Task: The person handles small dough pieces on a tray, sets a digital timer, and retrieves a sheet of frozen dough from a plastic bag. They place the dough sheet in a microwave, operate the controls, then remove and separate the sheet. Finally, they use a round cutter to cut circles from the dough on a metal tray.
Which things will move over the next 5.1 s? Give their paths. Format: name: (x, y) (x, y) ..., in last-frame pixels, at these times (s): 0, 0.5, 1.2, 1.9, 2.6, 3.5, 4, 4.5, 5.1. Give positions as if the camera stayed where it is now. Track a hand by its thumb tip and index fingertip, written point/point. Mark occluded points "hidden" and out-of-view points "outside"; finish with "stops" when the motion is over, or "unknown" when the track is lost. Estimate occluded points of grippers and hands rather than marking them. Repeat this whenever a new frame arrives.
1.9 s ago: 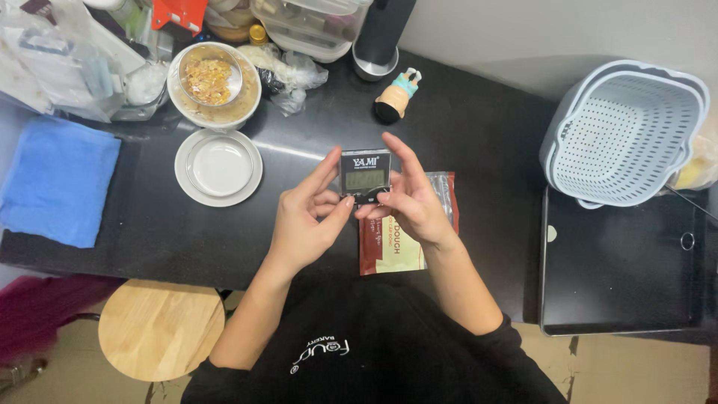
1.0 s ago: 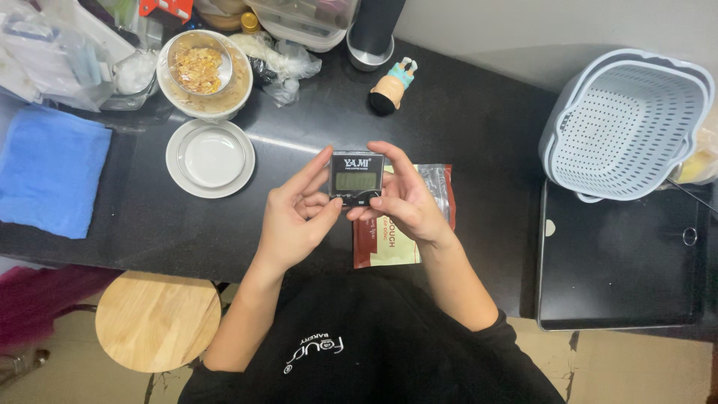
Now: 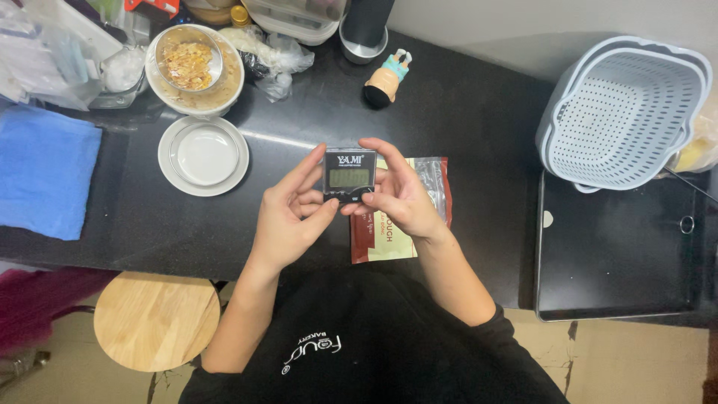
black digital timer: (349, 175) (301, 185) (270, 175) stops
red and cream frozen dough pouch: (398, 219) (400, 217) (388, 245) (396, 257) (406, 248) (399, 241) (392, 232) (388, 229) (396, 229)
pale dough sheet: hidden hidden (390, 249) (394, 252) (398, 254) (395, 237) (391, 234) stops
left hand: (336, 201)/(321, 141) (299, 189)/(286, 168) (365, 235)/(367, 203) (380, 266)/(382, 244) (393, 256)/(399, 241) (406, 259)/(387, 243) (390, 250)/(382, 235) (384, 238)/(378, 237) (395, 248)/(382, 242)
right hand: (363, 197)/(361, 137) (441, 186)/(465, 169) (388, 299)/(391, 283) (368, 250)/(361, 244) (405, 260)/(407, 251) (406, 245)/(392, 226) (407, 240)/(393, 214) (400, 233)/(397, 214) (396, 243)/(394, 234)

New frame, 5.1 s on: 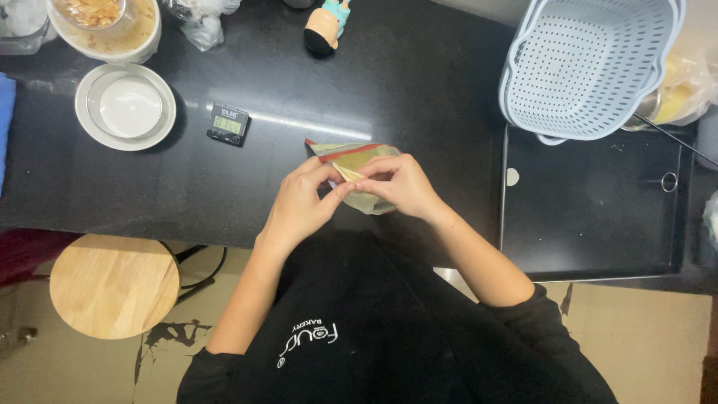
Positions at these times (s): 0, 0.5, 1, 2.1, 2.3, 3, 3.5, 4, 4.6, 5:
red and cream frozen dough pouch: (357, 172) (360, 174) (359, 169) (352, 174) (351, 174) (343, 173) (346, 163) (375, 161) (297, 188) (267, 91)
pale dough sheet: (350, 174) (350, 177) (352, 175) (334, 170) (332, 171) (340, 169) hidden hidden hidden hidden
large black baking tray: (592, 201) (592, 201) (592, 201) (592, 201) (592, 201) (592, 201) (592, 201) (592, 201) (592, 201) (608, 214)
left hand: (352, 187)/(340, 183) (348, 185)/(337, 186) (335, 185)/(329, 185) (333, 182)/(328, 182) (332, 179)/(325, 181) (299, 167)/(294, 137) (306, 161)/(306, 150) (318, 175)/(319, 171) (252, 171)/(249, 171) (237, 98)/(227, 99)
right hand: (358, 187)/(357, 179) (359, 178)/(358, 177) (359, 184)/(362, 168) (346, 181)/(337, 159) (340, 184)/(336, 165) (344, 210)/(338, 188) (347, 173)/(350, 168) (337, 182)/(331, 163) (386, 199)/(390, 195) (496, 219)/(512, 212)

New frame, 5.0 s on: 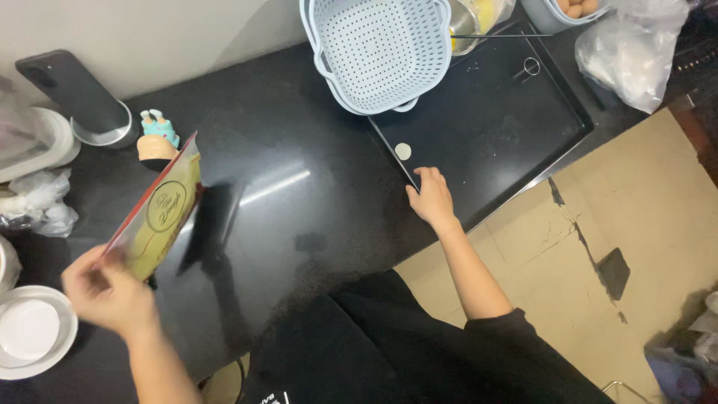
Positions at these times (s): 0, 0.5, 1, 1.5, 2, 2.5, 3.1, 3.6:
red and cream frozen dough pouch: (160, 213) (143, 207) (202, 129) (199, 124) stops
large black baking tray: (482, 126) (476, 119) (465, 150) (447, 150) stops
small round dough piece: (403, 150) (403, 150) (403, 150) (403, 150) (358, 175) (313, 212) (259, 258) (259, 258)
left hand: (112, 250)/(106, 255) (192, 218)/(187, 213) (214, 151)/(205, 138) (311, 266)/(322, 285) (317, 327)/(324, 335) outside outside outside
right hand: (408, 187)/(417, 172) (411, 193)/(413, 182) (376, 214)/(380, 203) (393, 168)/(397, 178) (357, 173)/(350, 154) (350, 182)/(357, 181) (290, 338)/(278, 306) (275, 332)/(265, 309)

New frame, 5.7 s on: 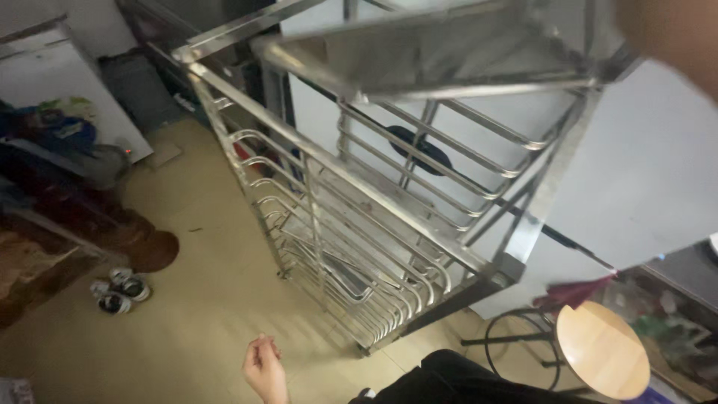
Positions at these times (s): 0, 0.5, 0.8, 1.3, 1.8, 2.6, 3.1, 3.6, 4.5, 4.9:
left hand: (260, 332)/(271, 335) (443, 363)/(452, 367) outside outside outside outside outside outside outside outside

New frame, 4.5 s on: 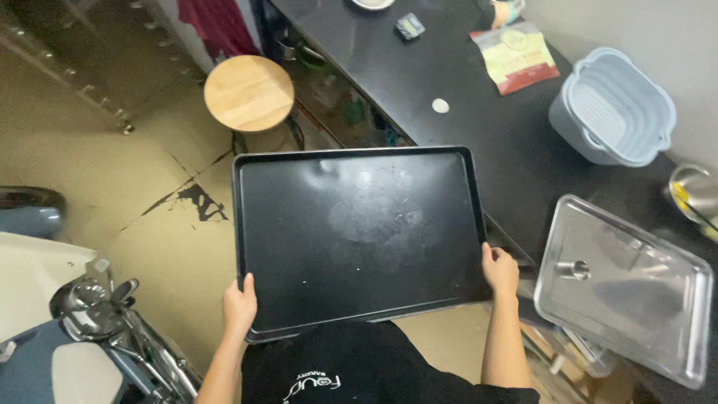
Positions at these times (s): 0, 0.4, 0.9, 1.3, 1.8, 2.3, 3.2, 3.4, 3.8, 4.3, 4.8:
large black baking tray: (361, 239) (294, 202) outside outside outside outside outside outside outside outside outside
left hand: (249, 269)/(247, 274) (163, 242)/(166, 248) outside outside outside outside outside outside outside outside outside
right hand: (484, 240)/(490, 248) (419, 210)/(421, 222) (315, 78)/(311, 72) outside outside outside outside outside outside outside outside

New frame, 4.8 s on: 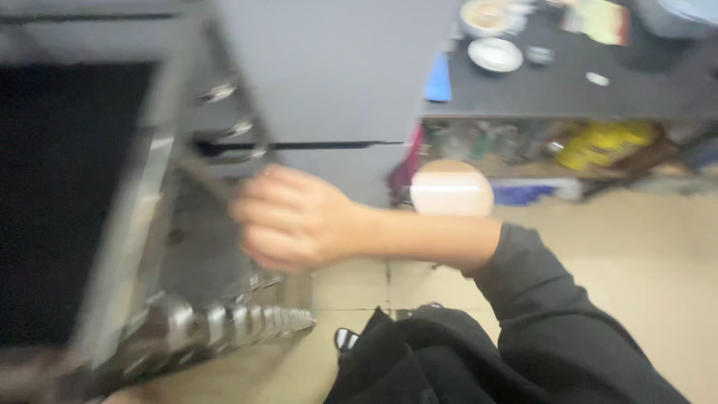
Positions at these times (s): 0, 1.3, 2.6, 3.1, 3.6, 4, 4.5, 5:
left hand: (88, 322)/(75, 323) outside/(713, 154) (686, 89)/(671, 88) outside/(707, 87) (672, 71)/(657, 59) (685, 84)/(678, 92) (643, 114)/(635, 111) (669, 69)/(663, 76)
right hand: (260, 237)/(270, 229) outside unknown

